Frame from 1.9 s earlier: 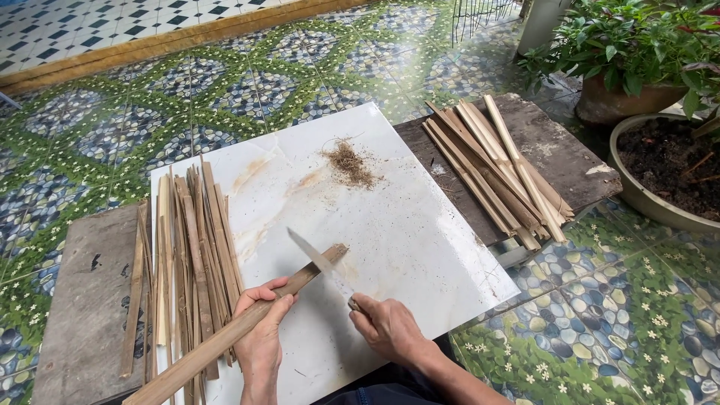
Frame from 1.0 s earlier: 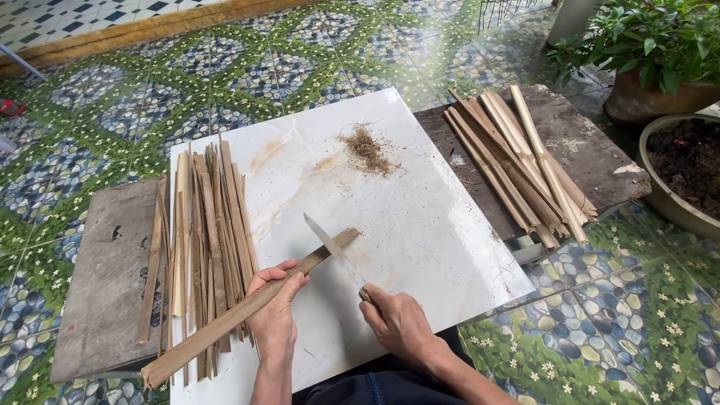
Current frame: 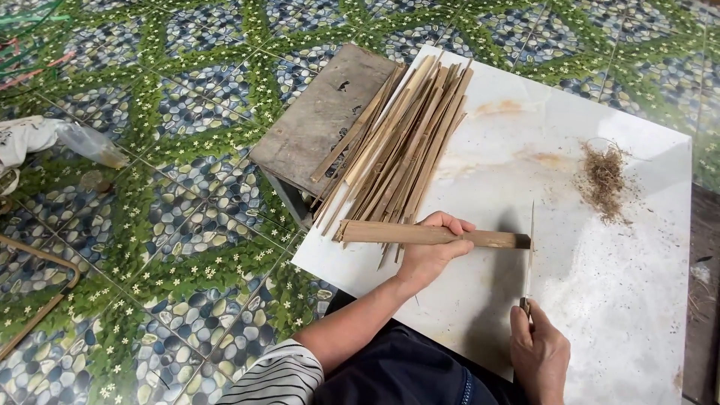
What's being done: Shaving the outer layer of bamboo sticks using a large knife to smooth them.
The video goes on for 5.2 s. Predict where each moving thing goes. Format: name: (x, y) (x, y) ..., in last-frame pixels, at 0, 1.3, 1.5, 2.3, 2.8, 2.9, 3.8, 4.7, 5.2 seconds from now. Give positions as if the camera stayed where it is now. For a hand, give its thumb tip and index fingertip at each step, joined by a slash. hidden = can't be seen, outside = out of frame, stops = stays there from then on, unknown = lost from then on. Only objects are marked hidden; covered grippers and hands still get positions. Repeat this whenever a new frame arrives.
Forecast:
large kitchen knife: (529, 271) (522, 263) (508, 254) (505, 249) (534, 255) (523, 250) (509, 252) (505, 241) (500, 236)
wide split bamboo strip: (436, 235) (426, 238) (429, 236) (431, 232) (433, 224) (431, 220) (431, 210) (419, 203) (415, 197)
left hand: (466, 247)/(457, 238) (465, 253)/(459, 242) (470, 252)/(465, 242) (468, 254)/(465, 247) (469, 246)/(466, 238) (475, 241)/(465, 228) (477, 231)/(462, 217) (457, 214)/(441, 203) (447, 207)/(432, 195)
right hand: (520, 314)/(518, 311) (514, 308)/(510, 311) (503, 306)/(502, 299) (500, 304)/(498, 313) (525, 291)/(518, 308) (513, 287)/(508, 302) (502, 291)/(493, 304) (497, 280)/(497, 294) (494, 280)/(494, 275)

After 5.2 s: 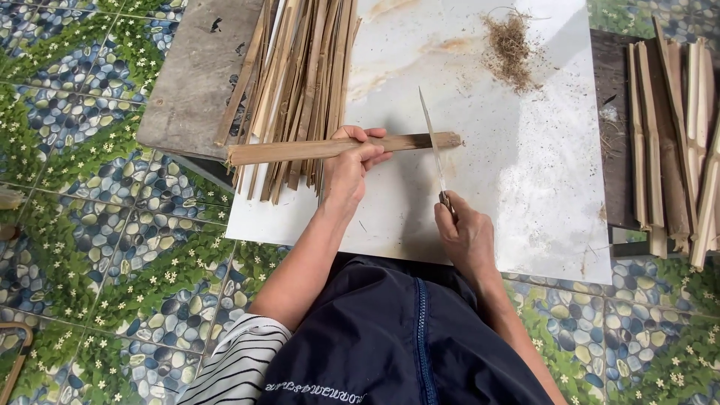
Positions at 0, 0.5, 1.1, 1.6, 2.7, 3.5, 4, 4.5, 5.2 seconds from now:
large kitchen knife: (438, 162) (506, 132) (517, 131) (435, 179) (465, 189) (490, 180) (440, 194) (482, 181) (498, 177)
wide split bamboo strip: (344, 147) (352, 101) (480, 135) (467, 161) (460, 158) (445, 165) (439, 162) (432, 163) (425, 165)
left hand: (379, 149)/(360, 140) (379, 125)/(365, 84) (421, 196)/(437, 168) (389, 185)/(395, 176) (385, 186)/(388, 168) (410, 166)/(403, 189) (393, 158)/(385, 181) (389, 158)/(384, 178) (368, 154)/(375, 164)
right hand: (441, 207)/(442, 201) (470, 185)/(485, 183) (453, 167)/(474, 176) (437, 222)/(446, 239) (475, 232)/(483, 246) (501, 221)/(501, 236) (452, 239)/(468, 252) (488, 222)/(489, 237) (501, 213)/(503, 231)

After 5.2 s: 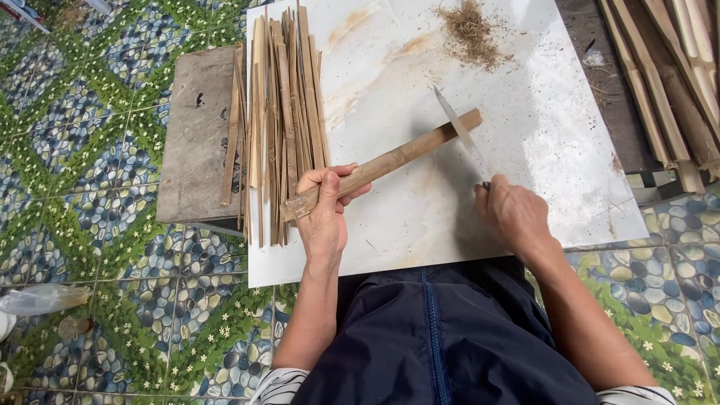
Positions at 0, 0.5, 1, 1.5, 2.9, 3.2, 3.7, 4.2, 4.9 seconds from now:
large kitchen knife: (472, 152) (436, 162) (414, 169) (408, 170) (434, 163) (462, 150) (434, 160) (431, 156) (407, 170)
wide split bamboo strip: (384, 164) (380, 165) (386, 165) (388, 161) (388, 164) (384, 166) (378, 170) (370, 168) (366, 170)
left hand: (326, 170)/(338, 177) (326, 170)/(336, 165) (346, 173)/(355, 175) (356, 177)/(356, 177) (371, 197)/(349, 197) (365, 198)/(341, 199) (357, 196)/(334, 199) (340, 186)/(332, 185) (334, 187)/(331, 180)
right hand: (485, 186)/(494, 203) (459, 192)/(466, 209) (438, 214)/(440, 191) (437, 207)/(426, 181) (457, 200)/(449, 177) (478, 185)/(475, 166) (457, 196)/(452, 177) (456, 193)/(451, 173) (435, 212)/(426, 184)

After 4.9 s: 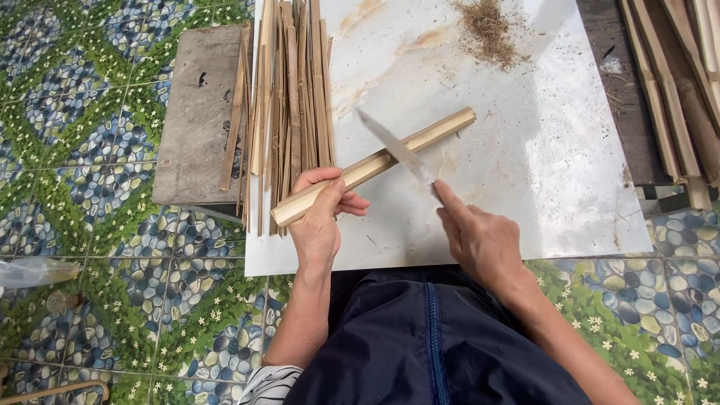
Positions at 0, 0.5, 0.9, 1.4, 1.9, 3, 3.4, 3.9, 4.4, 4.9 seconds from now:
large kitchen knife: (416, 166) (462, 145) (465, 144) (427, 160) (484, 136) (474, 153) (483, 153) (465, 160) (430, 167) (478, 150)
left hand: (340, 182)/(337, 174) (338, 179)/(335, 172) (344, 179)/(342, 173) (357, 179)/(359, 167) (359, 187)/(357, 177) (362, 192)/(340, 192) (359, 191)/(338, 186) (356, 191)/(336, 178) (353, 191)/(339, 175) (343, 192)/(327, 181)
right hand: (442, 211)/(435, 182) (472, 187)/(471, 165) (485, 179)/(481, 163) (456, 202)/(449, 173) (499, 174)/(497, 157) (486, 192)/(487, 174) (486, 192)/(491, 174) (475, 200)/(476, 180) (449, 216)/(448, 189) (484, 190)/(486, 174)

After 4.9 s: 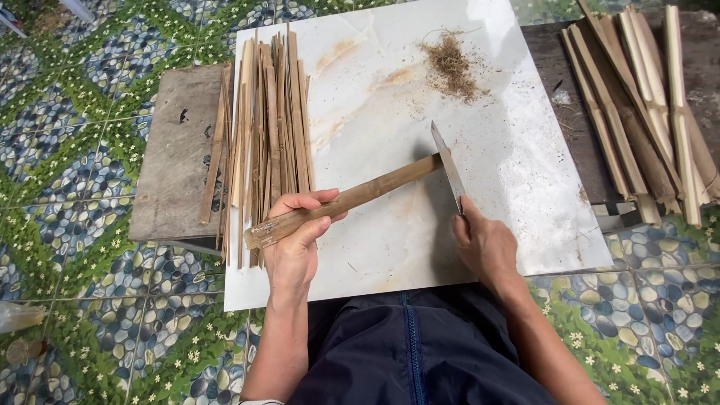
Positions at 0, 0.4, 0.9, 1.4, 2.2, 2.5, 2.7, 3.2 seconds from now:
large kitchen knife: (453, 179) (441, 181) (401, 189) (450, 181) (408, 196) (435, 189) (429, 189) (448, 186)
wide split bamboo strip: (349, 199) (342, 200) (355, 194) (364, 197) (356, 197) (351, 200) stops
left hand: (330, 219)/(315, 209) (327, 220)/(314, 208) (344, 212)/(336, 207) (348, 219)/(342, 224) (354, 213)/(329, 214) (349, 215)/(322, 217) (350, 213)/(323, 215) (349, 217)/(331, 224)
right hand: (460, 216)/(462, 201) (451, 219)/(451, 205) (423, 242)/(420, 213) (461, 217)/(459, 203) (429, 245)/(424, 218) (449, 226)/(447, 210) (442, 229)/(439, 211) (460, 220)/(458, 206)

